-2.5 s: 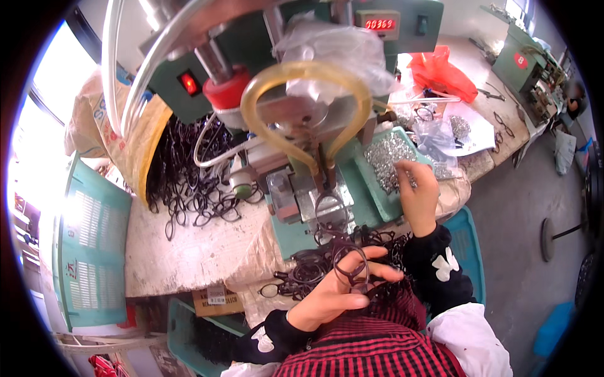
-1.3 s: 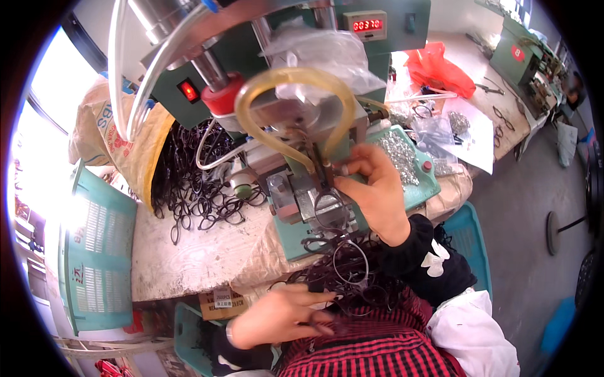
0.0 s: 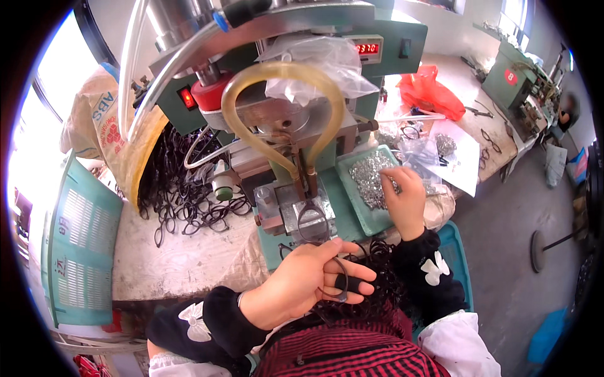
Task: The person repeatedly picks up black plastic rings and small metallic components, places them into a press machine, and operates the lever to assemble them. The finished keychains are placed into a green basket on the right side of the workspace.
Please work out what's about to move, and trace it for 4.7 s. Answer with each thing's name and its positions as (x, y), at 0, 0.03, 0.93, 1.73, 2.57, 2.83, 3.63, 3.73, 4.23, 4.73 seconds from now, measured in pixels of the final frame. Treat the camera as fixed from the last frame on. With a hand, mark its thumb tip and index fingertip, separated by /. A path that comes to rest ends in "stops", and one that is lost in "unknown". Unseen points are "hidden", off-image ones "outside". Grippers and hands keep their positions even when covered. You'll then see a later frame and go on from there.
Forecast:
dark eyeglass frame: hidden hidden hidden (204, 234) (322, 251) (320, 249) (320, 249) (320, 249) (320, 249) hidden
dark eyeglass frame: hidden hidden hidden (229, 228) (229, 228) (229, 228) (229, 228) (231, 225) (194, 274) (323, 246)
left hand: (334, 239)/(353, 251) (334, 238)/(353, 250) (333, 343)/(334, 333) (202, 226)/(200, 223) (311, 265)/(332, 259) outside (221, 231)/(220, 224) (231, 222)/(226, 215) (222, 266)/(197, 233) (327, 235)/(336, 251)
right hand: (387, 176)/(389, 172) (387, 176)/(388, 171) (413, 186)/(414, 181) (308, 201)/(317, 169) (383, 187)/(383, 182) (384, 183)/(384, 177) (363, 205)/(362, 196) (338, 193)/(338, 185) (314, 201)/(324, 170) (378, 191)/(380, 185)

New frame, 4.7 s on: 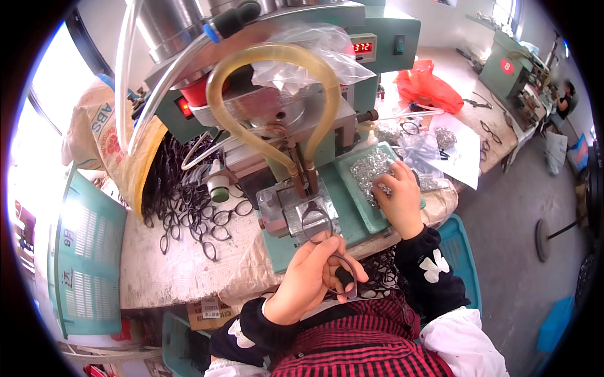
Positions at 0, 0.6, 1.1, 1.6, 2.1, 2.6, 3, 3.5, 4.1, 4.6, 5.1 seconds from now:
dark eyeglass frame: (204, 242) (204, 242) (209, 246) (214, 245) (240, 235) (330, 249) (329, 250) (329, 250) (329, 250) hidden hidden
dark eyeglass frame: hidden hidden hidden hidden hidden (203, 235) (203, 235) (212, 234) (221, 244) (318, 257) (344, 244)
left hand: (332, 236)/(342, 251) (203, 267)/(208, 269) (207, 239)/(202, 239) (205, 233)/(205, 233) (255, 242)/(258, 237) (328, 262)/(341, 251) (220, 286)/(212, 277) (216, 235)/(216, 231) (210, 233)/(211, 231) (313, 265)/(320, 253) (332, 265)/(342, 251)
right hand: (380, 189)/(382, 183) (402, 179)/(399, 176) (387, 196)/(387, 190) (325, 201)/(332, 180) (320, 220)/(321, 184) (378, 190)/(379, 183) (399, 185)/(400, 184) (384, 188)/(383, 182) (324, 201)/(332, 174) (340, 208)/(334, 184) (367, 189)/(365, 183)

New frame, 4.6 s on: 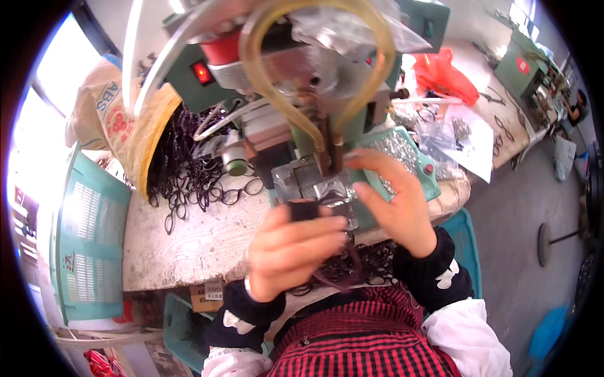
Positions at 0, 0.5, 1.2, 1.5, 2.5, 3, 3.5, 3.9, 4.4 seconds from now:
dark eyeglass frame: (335, 240) (361, 227) (356, 228) (356, 228) hidden hidden hidden hidden hidden
dark eyeglass frame: (243, 192) (243, 192) (244, 187) (246, 220) (226, 208) (226, 208) (226, 208) (235, 216) (234, 227)
left hand: (330, 248)/(341, 236) (348, 249)/(361, 235) (240, 192)/(234, 184) (240, 224)/(236, 212) (324, 245)/(336, 239) (339, 252)/(359, 236) (199, 225)/(190, 212) (223, 236)/(220, 231) (203, 227)/(211, 229)
right hand: (360, 189)/(355, 163) (384, 172)/(382, 166) (402, 153)/(398, 148) (413, 186)/(413, 177) (376, 179)/(375, 164) (396, 164)/(399, 162) (400, 163)/(398, 156) (411, 179)/(410, 171) (345, 181)/(352, 158)

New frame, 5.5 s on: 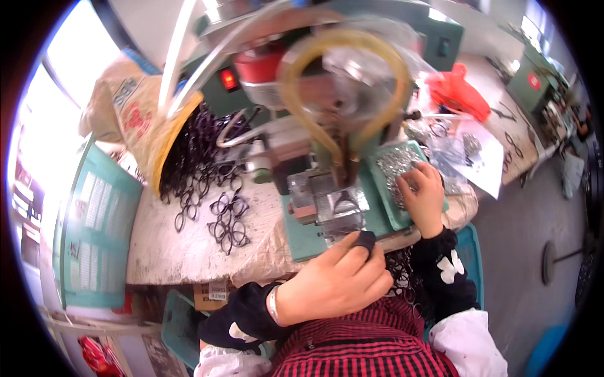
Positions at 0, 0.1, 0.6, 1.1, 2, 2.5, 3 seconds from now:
dark eyeglass frame: (353, 238) (363, 235) (368, 238) (368, 238) hidden hidden hidden
dark eyeglass frame: (183, 216) (183, 216) (183, 216) (187, 215) (295, 299) (357, 242) (369, 240)
left hand: (379, 274)/(371, 272) (380, 277)/(378, 271) (287, 192)/(248, 169) (195, 222)/(192, 217) (282, 246)/(298, 261) (364, 225)/(368, 243) (204, 232)/(205, 227)
right hand: (401, 182)/(407, 179) (398, 185)/(406, 180) (397, 175)/(397, 170) (426, 208)/(426, 201) (358, 203)/(363, 169) (404, 183)/(407, 180) (412, 182)/(411, 175)

